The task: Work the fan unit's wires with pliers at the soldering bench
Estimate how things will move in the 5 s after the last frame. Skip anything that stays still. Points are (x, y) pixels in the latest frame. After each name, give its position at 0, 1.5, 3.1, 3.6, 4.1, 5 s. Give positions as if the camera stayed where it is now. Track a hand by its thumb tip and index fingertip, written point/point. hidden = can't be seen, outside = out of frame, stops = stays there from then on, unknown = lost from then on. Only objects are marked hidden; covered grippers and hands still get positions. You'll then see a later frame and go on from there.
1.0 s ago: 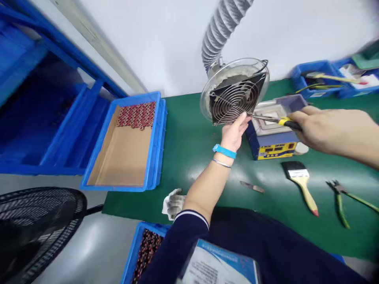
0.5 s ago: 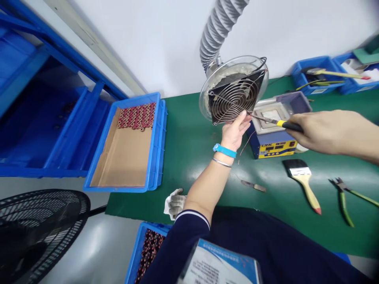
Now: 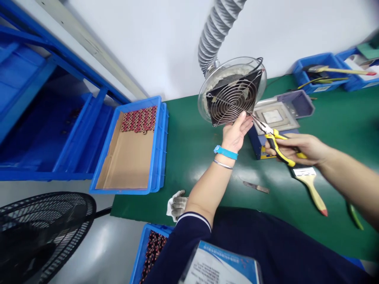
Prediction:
yellow-handled needle-nose pliers: (275, 139) (272, 127) (254, 140) (253, 141) (248, 152) (278, 131)
right hand: (273, 142)/(269, 144) (271, 133)/(278, 118) (248, 141)/(245, 146) (249, 134)/(244, 136) (241, 150)/(235, 150) (271, 137)/(291, 119)

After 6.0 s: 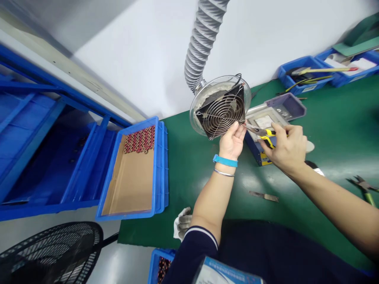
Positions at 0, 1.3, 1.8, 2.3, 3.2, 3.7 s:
yellow-handled needle-nose pliers: (266, 135) (268, 121) (268, 120) (268, 121) (252, 155) (270, 153)
left hand: (236, 124)/(238, 121) (231, 125)/(233, 124) (231, 125)/(233, 124) (231, 124)/(233, 122) (236, 127)/(238, 126) (228, 126)/(232, 123)
right hand: (260, 139)/(274, 124) (268, 121)/(270, 107) (265, 121)/(269, 108) (263, 125)/(264, 109) (251, 147)/(242, 156) (265, 161)/(273, 156)

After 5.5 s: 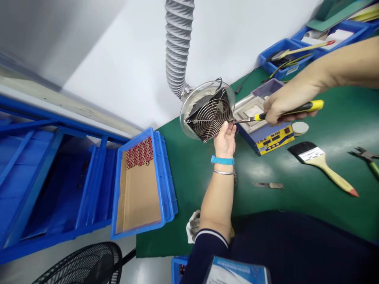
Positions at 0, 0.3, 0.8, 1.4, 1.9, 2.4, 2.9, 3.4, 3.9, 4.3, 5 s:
yellow-handled needle-nose pliers: hidden (266, 131) (262, 147) (272, 119) (270, 121) (257, 110) (255, 108) (255, 105) (257, 115) (257, 110) (251, 128)

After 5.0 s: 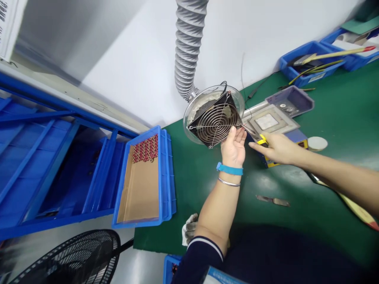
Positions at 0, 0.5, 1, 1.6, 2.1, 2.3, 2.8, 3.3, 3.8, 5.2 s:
yellow-handled needle-nose pliers: (261, 139) (256, 160) (261, 141) (266, 125) (267, 124) (267, 124) (267, 119) (266, 118) (266, 138) (303, 203)
fan unit with wire grille and clear hood: (215, 121) (219, 121) (211, 121) (210, 121) (211, 121) (210, 120) (211, 120) (210, 120) (212, 122) (208, 125)
left hand: (234, 128)/(238, 128) (236, 131)/(241, 132) (228, 131)/(231, 131) (227, 130)/(231, 131) (228, 130)/(231, 130) (227, 129)/(232, 130) (227, 129)/(232, 128) (227, 129)/(233, 129) (229, 130)/(234, 131) (231, 138)/(226, 133)
right hand: (249, 145)/(262, 144) (251, 148)/(253, 162) unknown

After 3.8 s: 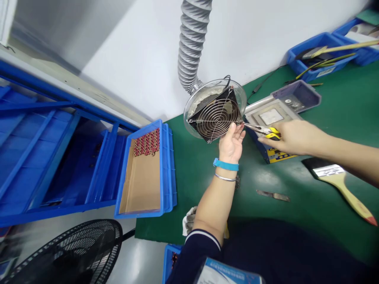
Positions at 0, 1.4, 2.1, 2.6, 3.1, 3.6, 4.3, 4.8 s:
yellow-handled needle-nose pliers: (269, 133) (302, 198) stops
green-handled cutting pliers: hidden outside hidden hidden outside (270, 139) (259, 140) (257, 139)
fan unit with wire grille and clear hood: (216, 115) (211, 118) hidden hidden (223, 109) stops
left hand: (233, 124)/(238, 125) (233, 133)/(229, 127) unknown
right hand: (258, 140)/(277, 138) (336, 197)/(352, 186) unknown

